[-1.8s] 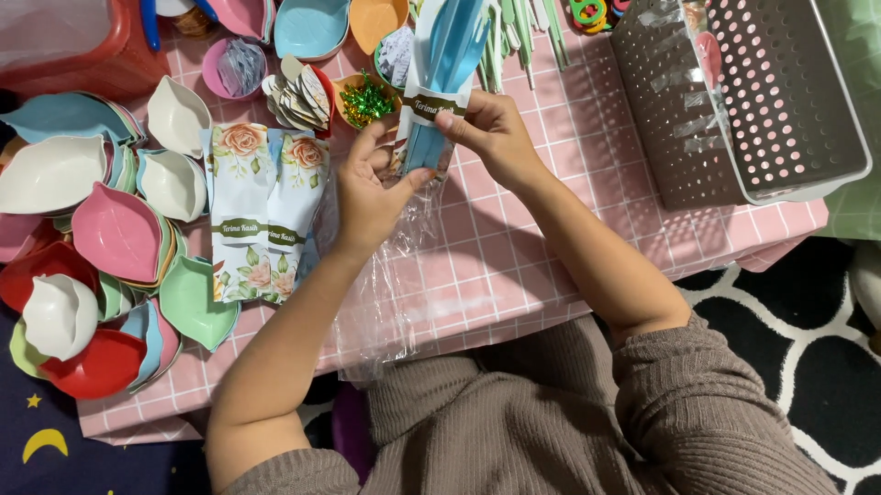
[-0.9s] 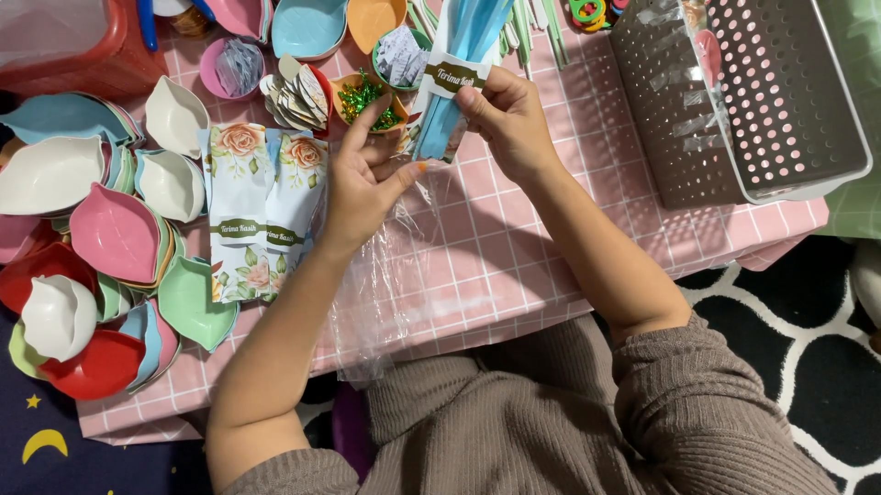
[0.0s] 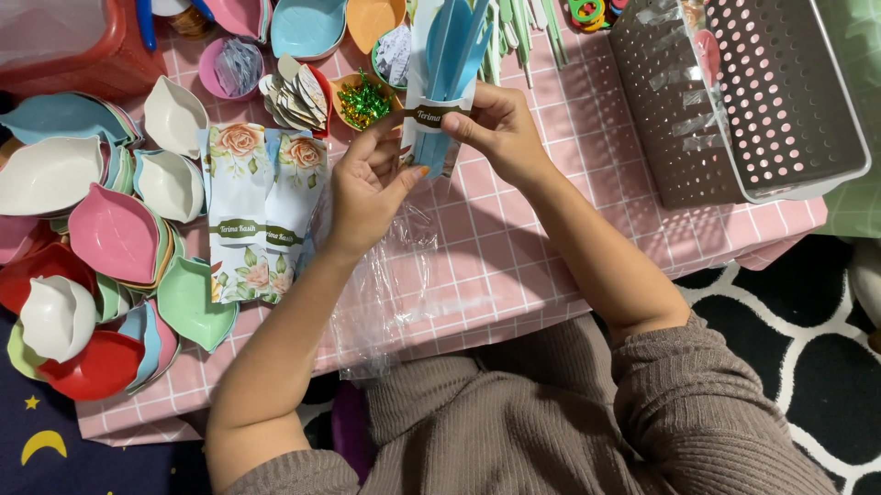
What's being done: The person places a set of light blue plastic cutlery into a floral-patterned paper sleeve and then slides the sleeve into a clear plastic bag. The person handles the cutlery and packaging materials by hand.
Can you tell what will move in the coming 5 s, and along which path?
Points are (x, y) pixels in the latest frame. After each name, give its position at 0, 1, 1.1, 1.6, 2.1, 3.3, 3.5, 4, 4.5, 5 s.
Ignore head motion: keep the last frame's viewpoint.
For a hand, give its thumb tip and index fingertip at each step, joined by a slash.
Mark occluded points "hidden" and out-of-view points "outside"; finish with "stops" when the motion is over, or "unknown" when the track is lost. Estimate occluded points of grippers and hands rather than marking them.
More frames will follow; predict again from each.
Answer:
floral paper sleeve with light blue cutlery: (442, 85) (433, 122) (433, 122) (437, 121) (447, 113) (438, 15) (438, 31) (437, 25) (432, 29) (425, 35)
clear plastic bag: (410, 231) (425, 237) (426, 237) (421, 233) (436, 220) (432, 129) (434, 138) (417, 131) (412, 132) (408, 123)
left hand: (427, 170)/(402, 110) (430, 168)/(405, 122) (430, 169)/(404, 124) (429, 167)/(404, 117) (451, 168)/(446, 148) (437, 33)/(444, 25) (437, 37)/(445, 35) (425, 26)/(438, 42) (412, 16)/outside (396, 11)/outside
right hand: (445, 122)/(433, 109) (438, 117)/(443, 68) (437, 118)/(442, 74) (442, 115)/(445, 69) (457, 100)/(463, 68) outside outside outside outside outside

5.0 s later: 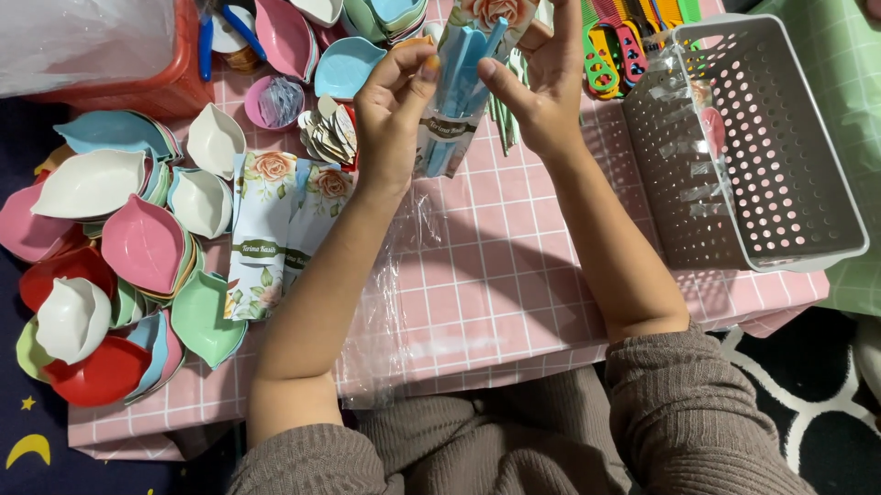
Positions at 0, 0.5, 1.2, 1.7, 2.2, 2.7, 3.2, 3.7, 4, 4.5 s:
floral paper sleeve with light blue cutlery: (458, 91) (465, 88) (480, 94) (481, 103) (471, 131) (464, 137) (469, 155) (466, 156) (456, 160) (452, 150)
clear plastic bag: (434, 165) (444, 148) (468, 129) (475, 122) (468, 144) (463, 142) (468, 157) (466, 156) (456, 157) (452, 148)
left hand: (435, 68)/(437, 53) (440, 69)/(440, 37) (477, 107)/(481, 81) (479, 104)/(486, 82) (480, 99)/(480, 71) (469, 87)/(465, 60) (468, 88)/(461, 72) (456, 80)/(454, 88) stops
right hand: (476, 62)/outside (487, 52)/outside (525, 24)/(551, 25) (514, 27)/(532, 32) (503, 47)/(485, 33) (484, 57)/(481, 52) (484, 61)/(481, 68) (479, 72)/(488, 87) (476, 92)/(475, 93) (457, 100)/(478, 92)

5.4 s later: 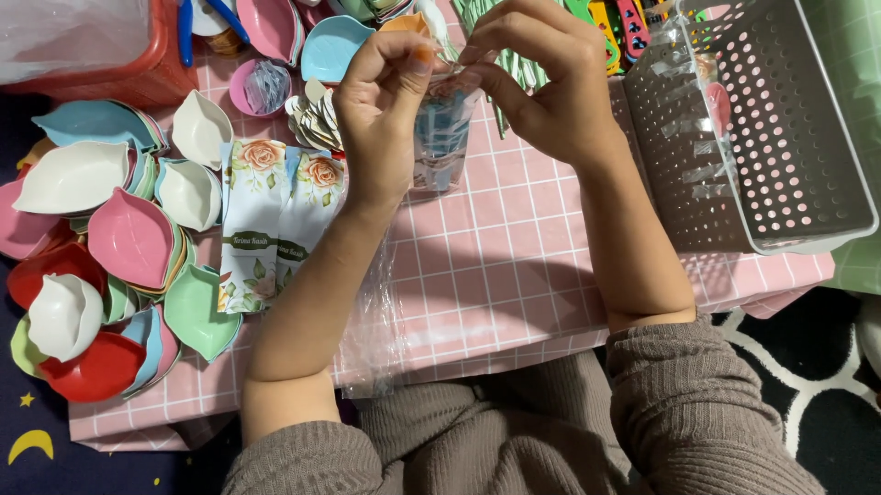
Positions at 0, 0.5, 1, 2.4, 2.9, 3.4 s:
floral paper sleeve with light blue cutlery: (442, 135) (448, 121) (467, 181) (468, 210) (456, 260) (458, 258)
clear plastic bag: (442, 131) (446, 112) (467, 173) (468, 204) (455, 255) (457, 254)
left hand: (424, 51)/(429, 52) (381, 36)/(382, 30) unknown
right hand: (457, 59)/(468, 60) (455, 131)/(438, 91) (477, 155)/(476, 149) (490, 158)/(473, 146) (442, 189)/(447, 202) (454, 193)/(468, 174)

